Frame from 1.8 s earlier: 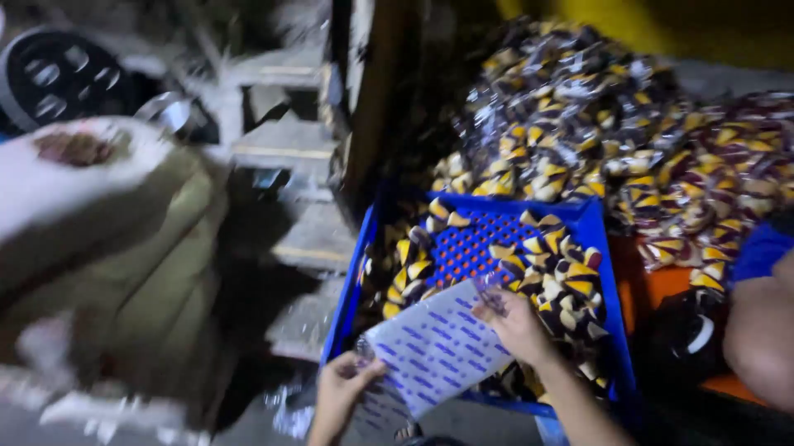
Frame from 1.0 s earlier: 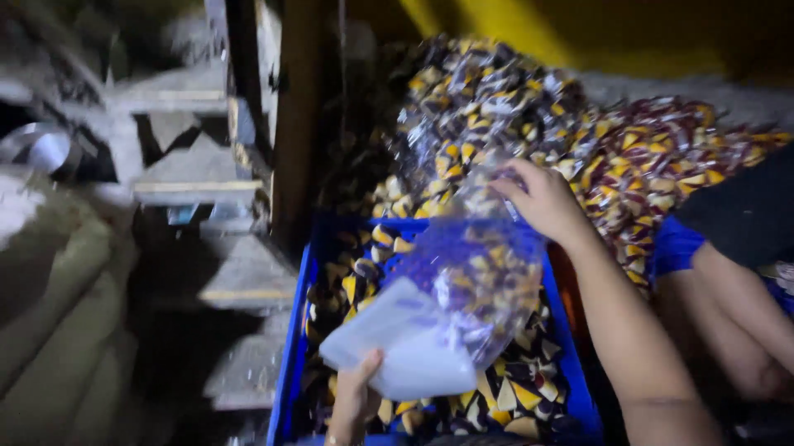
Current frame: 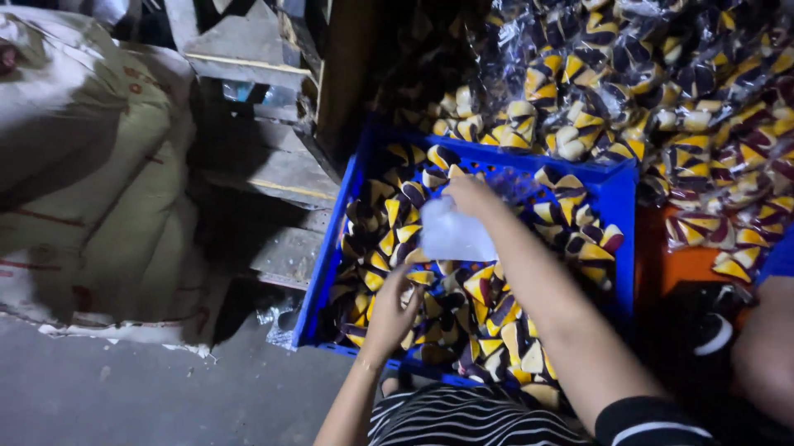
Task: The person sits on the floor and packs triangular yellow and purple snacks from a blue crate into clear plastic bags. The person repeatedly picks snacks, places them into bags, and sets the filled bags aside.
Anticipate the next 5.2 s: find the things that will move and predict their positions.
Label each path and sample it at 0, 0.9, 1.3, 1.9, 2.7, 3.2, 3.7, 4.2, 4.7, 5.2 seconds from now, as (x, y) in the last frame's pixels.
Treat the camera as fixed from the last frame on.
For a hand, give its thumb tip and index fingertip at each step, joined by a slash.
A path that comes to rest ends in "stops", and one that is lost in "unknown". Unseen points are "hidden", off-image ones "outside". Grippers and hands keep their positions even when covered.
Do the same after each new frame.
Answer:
clear plastic bag: hidden (440, 306) (421, 385) (393, 413) (399, 374) (423, 348) (427, 342) (405, 360) (442, 368) (415, 385)
bunch of yellow and purple snacks: hidden hidden hidden hidden hidden (483, 284) (490, 286) (471, 310) (427, 360) (394, 392)
left hand: (425, 288)/(415, 260) (427, 324)/(427, 318) (416, 418)/(416, 426) (362, 395)/(362, 408) (368, 348)/(390, 346) (398, 327)/(408, 320) (407, 329)/(426, 314) (393, 342)/(411, 333) (415, 338)/(406, 292) (407, 346)/(415, 356)
right hand: (449, 211)/(443, 196) (438, 320)/(498, 270) (434, 336)/(431, 333) (445, 379)/(452, 386) (483, 268)/(494, 251) (477, 288)/(477, 271) (487, 295)/(496, 276) (467, 316)/(468, 299) (412, 380)/(414, 367) (386, 404)/(384, 370)

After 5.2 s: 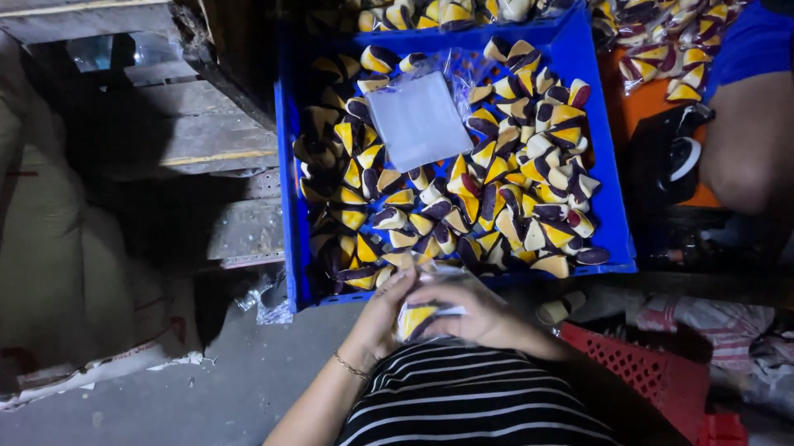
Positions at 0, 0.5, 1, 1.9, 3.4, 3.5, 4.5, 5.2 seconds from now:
clear plastic bag: (438, 304) (439, 290) (369, 270) (375, 290) (333, 334) (322, 342) (372, 295) (540, 172)
bunch of yellow and purple snacks: (419, 318) (421, 325) (364, 315) (391, 324) (337, 366) (333, 370) (408, 313) (515, 223)
bunch of yellow and purple snacks: hidden hidden (459, 218) (418, 274) (300, 329) (293, 337) (368, 281) (477, 182)
bunch of yellow and purple snacks: hidden hidden hidden hidden (431, 224) (428, 222) (408, 273) (525, 183)
left hand: (415, 270)/(425, 278) (442, 287)/(441, 279) (363, 277)/(355, 271) (409, 288)/(392, 271) (312, 329)/(315, 312) (308, 336)/(310, 323) (391, 283)/(348, 257) (498, 159)/(476, 150)
right hand: (417, 332)/(403, 301) (439, 322)/(431, 308) (444, 227)/(456, 211) (424, 281)/(418, 267) (419, 226)/(433, 222) (422, 225)/(438, 214) (402, 295)/(400, 247) (516, 195)/(540, 155)

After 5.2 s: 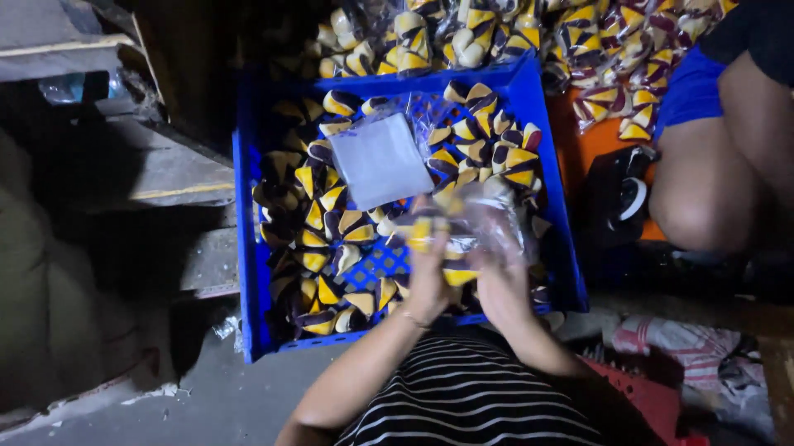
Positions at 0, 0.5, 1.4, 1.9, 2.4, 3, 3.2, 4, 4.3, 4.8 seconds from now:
clear plastic bag: (469, 235) (604, 174) (561, 207) hidden hidden hidden hidden hidden hidden hidden
clear plastic bag: hidden hidden (361, 366) (306, 382) (312, 378) (327, 353) (340, 321) (373, 352) (321, 346) (284, 370)
bunch of yellow and purple snacks: hidden hidden hidden hidden (369, 255) (345, 224) (346, 232) (361, 381) (330, 373) (277, 407)
left hand: (441, 211)/(425, 198) (361, 195)/(363, 195) (356, 375)/(359, 363) (273, 386)/(281, 362) (274, 393)/(288, 365) (295, 357)/(305, 333) (315, 320)/(324, 301) (325, 326)/(365, 326) (322, 339)/(327, 339) (260, 369)/(262, 371)
right hand: (460, 246)/(481, 207) (598, 177)/(593, 176) (356, 327)/(354, 325) (344, 254)/(338, 239) (362, 270)/(361, 243) (342, 231)/(327, 211) (342, 249)/(342, 221) (371, 395)/(351, 372) (342, 388)/(313, 366) (385, 247)/(373, 232)

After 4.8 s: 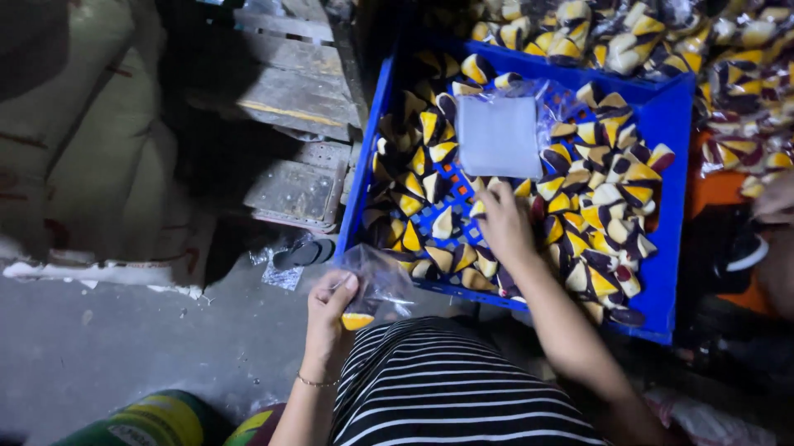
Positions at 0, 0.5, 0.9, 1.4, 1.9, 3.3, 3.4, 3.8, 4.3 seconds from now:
clear plastic bag: (372, 287) (382, 282) (409, 277) (432, 286) (363, 291) (379, 270) (380, 271) (367, 275) (371, 271)
bunch of yellow and purple snacks: (357, 318) (363, 317) (399, 307) (436, 316) (350, 320) (369, 300) (369, 303) (353, 308) (359, 302)
bunch of yellow and purple snacks: (480, 204) (443, 226) (452, 254) (417, 279) (320, 286) (339, 270) (339, 271) (324, 279) (330, 271)
bunch of yellow and purple snacks: hidden hidden hidden hidden hidden (429, 192) (439, 191) (461, 192) (438, 202)
left hand: (353, 278)/(352, 282) (348, 279)/(357, 270) (393, 268)/(387, 260) (449, 297)/(428, 259) (353, 288)/(342, 267) (365, 264)/(359, 252) (363, 264)/(358, 251) (345, 270)/(342, 255) (350, 264)/(349, 252)
right hand: (478, 219)/(475, 199) (454, 231)/(434, 222) (464, 274)/(463, 246) (435, 277)/(434, 268) (461, 197)/(460, 194) (414, 204)/(427, 183) (426, 205)/(435, 183) (450, 195)/(460, 186) (416, 209)/(432, 192)

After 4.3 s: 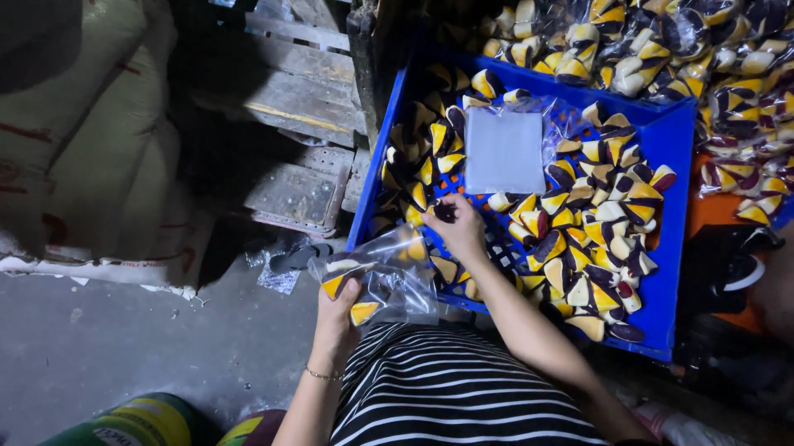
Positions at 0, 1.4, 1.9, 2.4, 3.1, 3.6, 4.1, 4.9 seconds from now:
clear plastic bag: (378, 280) (510, 223) (564, 210) (720, 238) hidden hidden hidden hidden
clear plastic bag: hidden hidden hidden hidden (498, 156) (455, 229) (424, 242) (410, 228)
bunch of yellow and purple snacks: (365, 311) (514, 256) (567, 250) hidden hidden hidden hidden hidden
bunch of yellow and purple snacks: (337, 279) (489, 209) (532, 215) hidden hidden hidden hidden hidden
bunch of yellow and purple snacks: (443, 213) (526, 224) (566, 223) hidden hidden hidden hidden hidden
left hand: (358, 272)/(356, 260) (521, 218)/(511, 204) (554, 230)/(521, 181) (441, 240)/(433, 211) (333, 205)/(340, 192) (427, 239)/(434, 247) (357, 248)/(377, 256) (373, 208)/(408, 210)
right hand: (421, 219)/(437, 203) (520, 262)/(523, 237) (598, 212)/(599, 216) (723, 239)/(716, 223) (497, 164)/(489, 161) (427, 252)/(482, 200) (473, 208)/(473, 209) (441, 178)/(447, 168)

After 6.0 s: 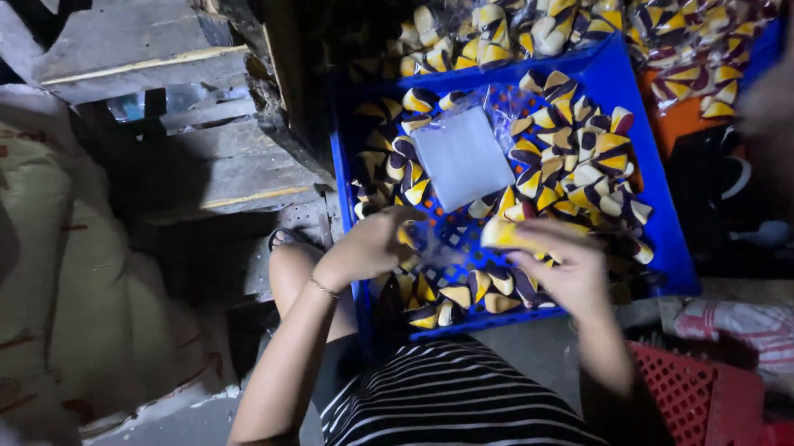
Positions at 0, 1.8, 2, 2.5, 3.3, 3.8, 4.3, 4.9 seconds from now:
clear plastic bag: (431, 248) (373, 271) (369, 277) (368, 278) (409, 299) (329, 297) (357, 290) (379, 280)
bunch of yellow and purple snacks: (506, 234) (353, 313) (348, 322) (350, 322) (410, 332) (328, 344) (343, 335) (374, 318)
bunch of yellow and purple snacks: hidden hidden hidden (499, 209) (412, 289) (289, 305) (314, 295) (344, 280)
bunch of yellow and purple snacks: hidden hidden hidden hidden hidden (396, 213) (404, 230) (477, 209)
left hand: (409, 250)/(428, 215) (351, 274)/(347, 272) (341, 278)/(339, 277) (351, 279)/(348, 282) (427, 294)/(410, 281) (357, 332)/(334, 302) (345, 301)/(342, 289) (367, 280)/(357, 257)
right hand: (504, 259)/(512, 235) (483, 216)/(472, 195) (453, 249)/(452, 244) (508, 200)/(500, 198) (432, 294)/(428, 285) (413, 218)/(400, 214) (401, 234)/(394, 223) (468, 224)/(481, 195)

